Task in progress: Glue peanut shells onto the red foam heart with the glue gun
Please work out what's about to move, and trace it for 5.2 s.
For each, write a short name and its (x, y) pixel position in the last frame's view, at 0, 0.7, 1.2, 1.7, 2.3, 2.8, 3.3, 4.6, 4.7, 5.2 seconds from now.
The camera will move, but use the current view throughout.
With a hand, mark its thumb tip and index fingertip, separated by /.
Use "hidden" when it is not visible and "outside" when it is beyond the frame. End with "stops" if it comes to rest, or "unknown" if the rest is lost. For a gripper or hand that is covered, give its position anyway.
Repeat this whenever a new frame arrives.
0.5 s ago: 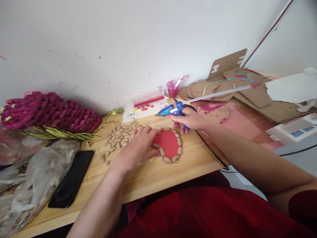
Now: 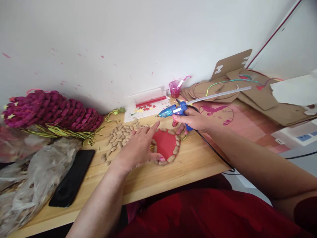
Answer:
blue hot glue gun: (176, 110) (187, 97) (182, 103) (181, 105) stops
left hand: (163, 155)/(158, 122) (159, 143)/(165, 123) (179, 156)/(190, 143) (183, 166)/(196, 161) (176, 167)/(199, 155) (185, 177)/(205, 169) (189, 193)/(204, 186) (182, 168)/(180, 171) (183, 165)/(183, 169) (121, 113)/(122, 113)
right hand: (169, 118)/(173, 119) (180, 97)/(181, 107) (175, 105)/(176, 112) (172, 106)/(174, 114) (172, 105)/(175, 116) (173, 106)/(176, 116) (173, 105)/(175, 115) (172, 111)/(174, 116) stops

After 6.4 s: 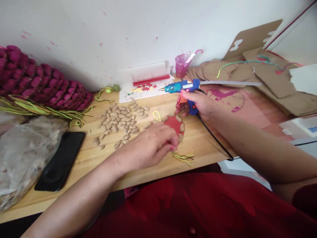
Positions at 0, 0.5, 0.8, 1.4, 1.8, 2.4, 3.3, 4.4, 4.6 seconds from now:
left hand: (172, 145)/(175, 148) (157, 119)/(156, 124) (117, 100)/(117, 103) (105, 99)/(107, 107) (110, 107)/(114, 101) (134, 113)/(137, 99) (146, 121)/(150, 115) (152, 134)/(151, 137) (151, 134)/(150, 137)

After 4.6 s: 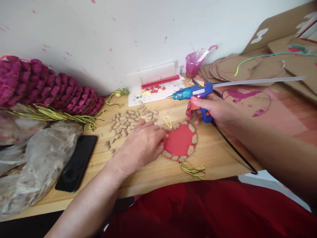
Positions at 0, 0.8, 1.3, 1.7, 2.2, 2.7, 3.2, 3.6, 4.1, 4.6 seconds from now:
left hand: (160, 140)/(160, 143) (164, 141)/(162, 143) (154, 149)/(158, 152) (145, 144)/(148, 145) (131, 121)/(136, 121) (130, 120)/(135, 120) (132, 121)/(138, 123) (134, 123)/(134, 123) (177, 133)/(175, 132) (180, 129)/(177, 130)

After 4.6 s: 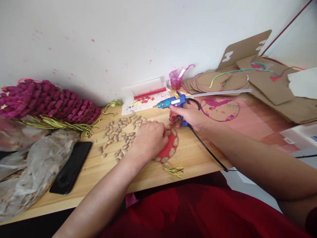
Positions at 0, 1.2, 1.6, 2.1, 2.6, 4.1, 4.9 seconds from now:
left hand: (163, 133)/(162, 134) (144, 136)/(147, 136) (146, 139)/(148, 140) (149, 141)/(153, 143) (151, 141)/(154, 141) (162, 131)/(166, 132) (156, 139)/(156, 139)

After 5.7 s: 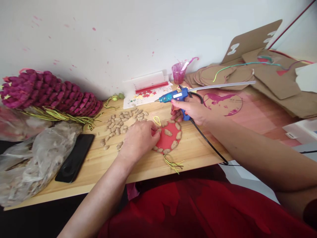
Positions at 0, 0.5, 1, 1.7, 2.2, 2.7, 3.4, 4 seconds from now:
left hand: (157, 131)/(155, 132) (156, 131)/(154, 133) (161, 131)/(164, 130) (161, 128)/(164, 131) (150, 129)/(158, 128) (155, 132)/(160, 130) (119, 102)/(123, 98) (114, 104)/(118, 109)

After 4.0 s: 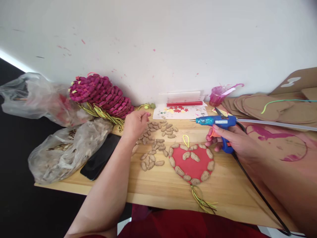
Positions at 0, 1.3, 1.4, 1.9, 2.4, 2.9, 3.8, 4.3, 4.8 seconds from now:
peanut shell: hidden (179, 144) (180, 147) (186, 164) (189, 162) (187, 164) stops
left hand: (149, 114)/(150, 119) (177, 140)/(180, 140) (180, 145)/(183, 146) (185, 158)/(191, 166) (184, 156)/(190, 160) (184, 162)/(190, 164) (146, 121)/(151, 120) (146, 121)/(153, 120) (152, 122)/(154, 121)

